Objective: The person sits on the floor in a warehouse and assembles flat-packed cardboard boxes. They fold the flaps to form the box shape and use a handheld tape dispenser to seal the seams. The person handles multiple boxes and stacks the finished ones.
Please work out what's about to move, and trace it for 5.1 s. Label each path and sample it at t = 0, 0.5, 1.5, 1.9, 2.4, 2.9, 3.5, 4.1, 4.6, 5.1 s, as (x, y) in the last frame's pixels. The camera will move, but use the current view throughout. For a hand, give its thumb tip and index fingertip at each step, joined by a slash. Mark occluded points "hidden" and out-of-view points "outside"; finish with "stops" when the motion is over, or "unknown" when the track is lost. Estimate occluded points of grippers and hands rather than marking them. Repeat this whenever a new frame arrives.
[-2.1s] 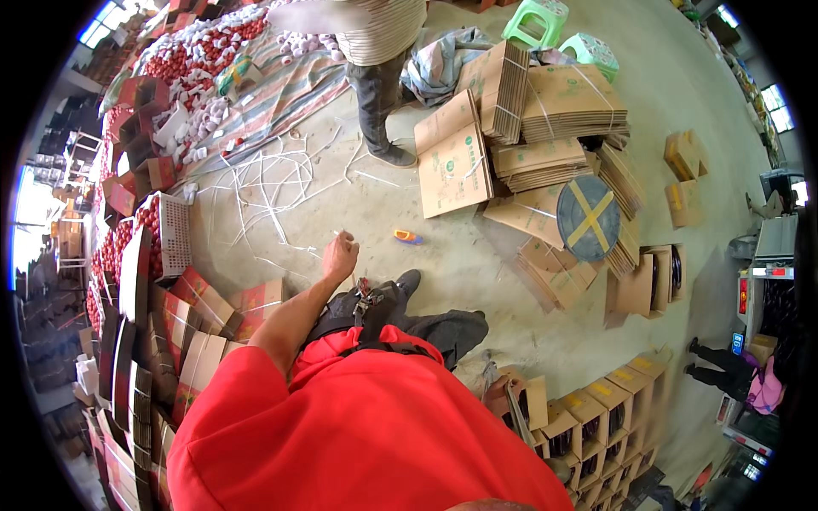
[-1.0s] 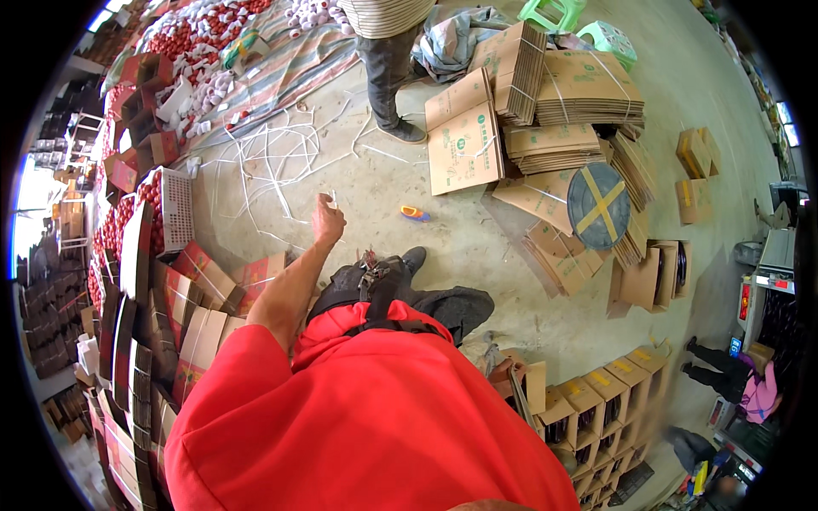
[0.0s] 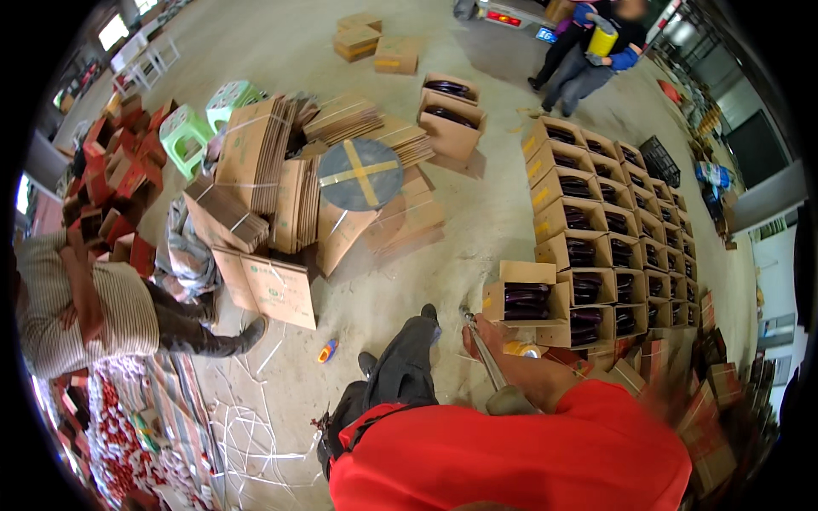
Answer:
metal crutch: (489, 362) (487, 372) (494, 407) (500, 400) (500, 398) (504, 374) (503, 334) (521, 349) (520, 353) (527, 374)
lit cigarette: hidden hidden outside (392, 436) stops
left hand: (343, 441)/(339, 443) (308, 421)/(307, 418) (287, 459)/(310, 333) (338, 363)/(341, 351) (336, 387)/(336, 382) (327, 410)/(325, 406) (353, 419)/(346, 418) (362, 436)/(360, 433) (377, 428)/(365, 419) (394, 429)/(386, 413)
right hand: (468, 327)/(475, 322) (466, 331)/(473, 326) (462, 339)/(471, 335) (461, 338)/(472, 331) (464, 341)/(473, 334) (472, 334)/(478, 330) (466, 325)/(471, 320) (486, 351)/(481, 332) (522, 384)/(517, 358) (532, 436)/(528, 418)

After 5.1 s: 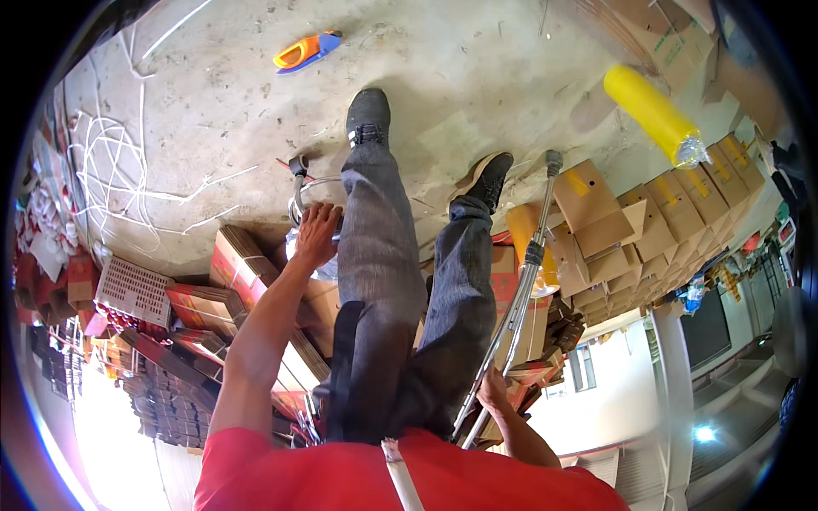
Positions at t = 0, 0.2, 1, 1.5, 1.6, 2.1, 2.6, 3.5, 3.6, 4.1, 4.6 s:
metal crutch: (520, 296) (508, 266) (493, 238) (488, 244) stops
left hand: (335, 237)/(339, 208) (336, 241)/(338, 208) (313, 213)/(315, 207) (329, 198)/(333, 182) (328, 192)/(332, 175) (341, 179)/(346, 163) (331, 179)/(335, 164) (322, 189)/(324, 174) (320, 194)/(321, 180) (322, 207)/(321, 192) (333, 212)/(338, 197)
right hand: (473, 378)/(487, 359) (445, 360)/(453, 348) (485, 331)/(491, 321) (427, 294)/(433, 288) (422, 289)/(429, 283) (433, 195)/(441, 191) (437, 191)/(441, 186) (672, 154)/(693, 176) (692, 154)/(713, 176) (685, 141)/(688, 143) (664, 155)/(663, 152)

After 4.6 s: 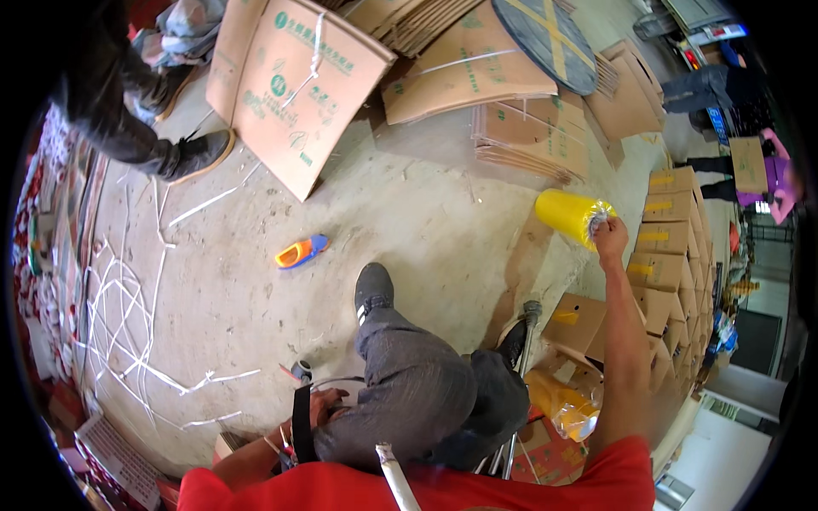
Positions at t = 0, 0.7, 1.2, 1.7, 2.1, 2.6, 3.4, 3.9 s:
plastic-wrapped stack of yellow tape rolls: (574, 217) (531, 244) (381, 227) (230, 308) (231, 347) (237, 325) (241, 369) (239, 381)
left hand: (343, 412)/(346, 397) (343, 398)/(349, 385) (345, 379)/(346, 366) (346, 372)/(344, 358) (336, 375)/(334, 360) (304, 379)/(298, 364) (240, 389)/(208, 382) (235, 414)/(222, 414)
right hand: (605, 222)/(603, 221) (584, 236)/(580, 233) (405, 231)/(398, 222) (194, 313)/(198, 313) (196, 344)/(193, 340) (206, 305)/(207, 296) (217, 375)/(207, 364) (233, 378)/(222, 368)

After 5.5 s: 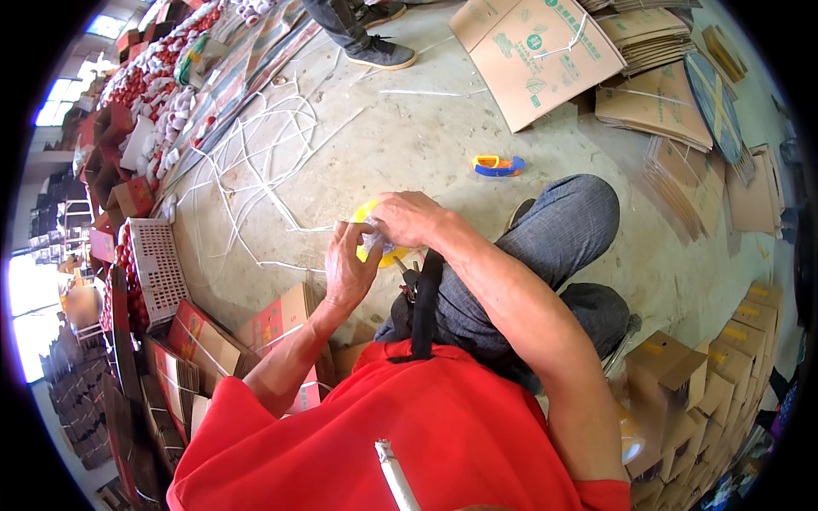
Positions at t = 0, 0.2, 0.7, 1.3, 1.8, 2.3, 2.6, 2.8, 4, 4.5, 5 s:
plastic-wrapped stack of yellow tape rolls: (376, 235) (375, 229) (378, 229) (376, 228) (374, 226) (377, 236) (374, 228) (380, 223) (375, 220) (372, 213) (384, 225)
left hand: (376, 246)/(368, 230) (384, 258)/(382, 236) (380, 254)/(385, 233) (375, 257)/(383, 235) (376, 253)/(379, 241) (388, 270)/(369, 224) (394, 257)/(380, 219) (395, 242)/(391, 216) (390, 228)/(389, 229) (396, 231)/(395, 231) (385, 243)/(367, 231)
right hand: (385, 226)/(388, 228) (388, 226)/(390, 225) (394, 219)/(397, 221) (389, 221)/(393, 223) (385, 218)/(388, 221) (385, 220)/(384, 219) (392, 222)/(388, 219) (396, 221)/(392, 218) (393, 227)/(395, 222) (388, 217)/(393, 213) (394, 208)/(398, 209)

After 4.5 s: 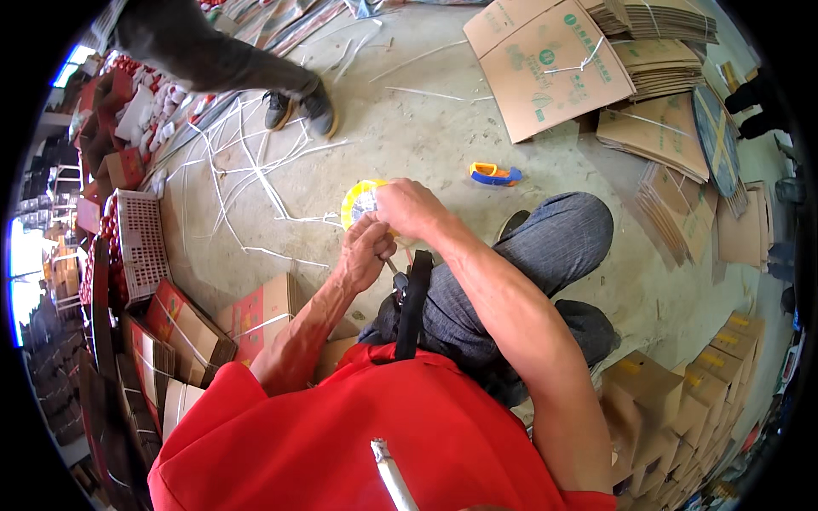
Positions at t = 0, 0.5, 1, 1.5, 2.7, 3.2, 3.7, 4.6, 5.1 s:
plastic-wrapped stack of yellow tape rolls: (367, 207) (377, 220) (377, 221) (374, 230) (373, 229) (381, 227) (389, 238) (403, 247) (399, 247)
left hand: (389, 228)/(389, 228) (377, 239)/(360, 225) (359, 234)/(348, 233) (362, 238)/(355, 231) (356, 240)/(358, 226) (363, 242)/(364, 230) (373, 239)/(373, 228) (394, 257)/(393, 246) (385, 272)/(378, 264)
right hand: (383, 213)/(388, 210) (390, 204)/(393, 206) (390, 205)/(394, 208) (372, 221)/(360, 210) (375, 222)/(370, 215) (387, 224)/(384, 215) (386, 202)/(383, 198) (402, 199)/(407, 195) (408, 194)/(413, 190)

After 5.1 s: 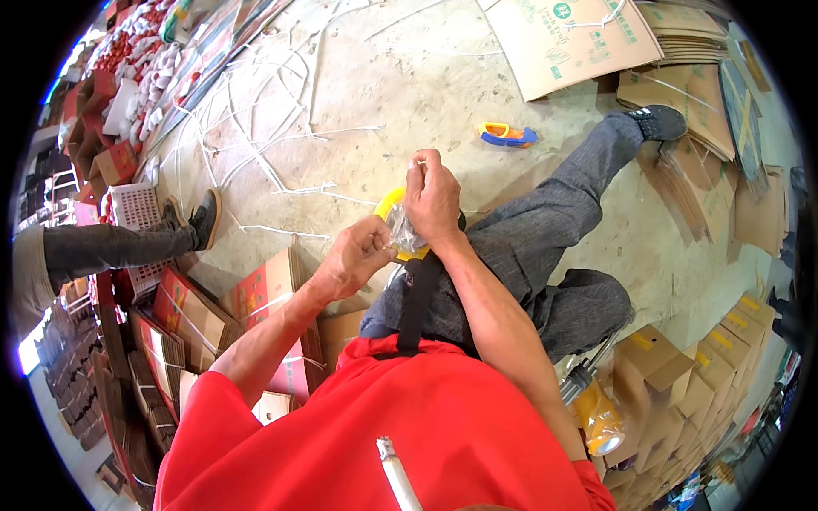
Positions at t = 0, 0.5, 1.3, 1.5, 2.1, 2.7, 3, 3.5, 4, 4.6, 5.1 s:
plastic-wrapped stack of yellow tape rolls: (403, 225) (386, 226) (373, 222) (372, 221) (378, 220) (378, 222) (379, 220) (354, 232) (307, 217) stops
left hand: (389, 253)/(381, 244) (363, 257)/(370, 242) (364, 276)/(366, 269) (363, 279)/(365, 274) (339, 261)/(337, 241) (347, 201)/(346, 192) (348, 192)/(361, 186) (324, 205)/(354, 197) (282, 210)/(300, 199) (316, 243)/(296, 219) (324, 235)/(307, 222)
right hand: (411, 164)/(416, 159) (388, 165)/(396, 163) (368, 239)/(385, 210) (374, 235)/(386, 210) (443, 187)/(442, 181) (426, 168)/(428, 171) (413, 181)/(415, 195) (374, 193)/(370, 204) (333, 209)/(331, 202) (377, 203)/(387, 189) (392, 198)/(400, 185)

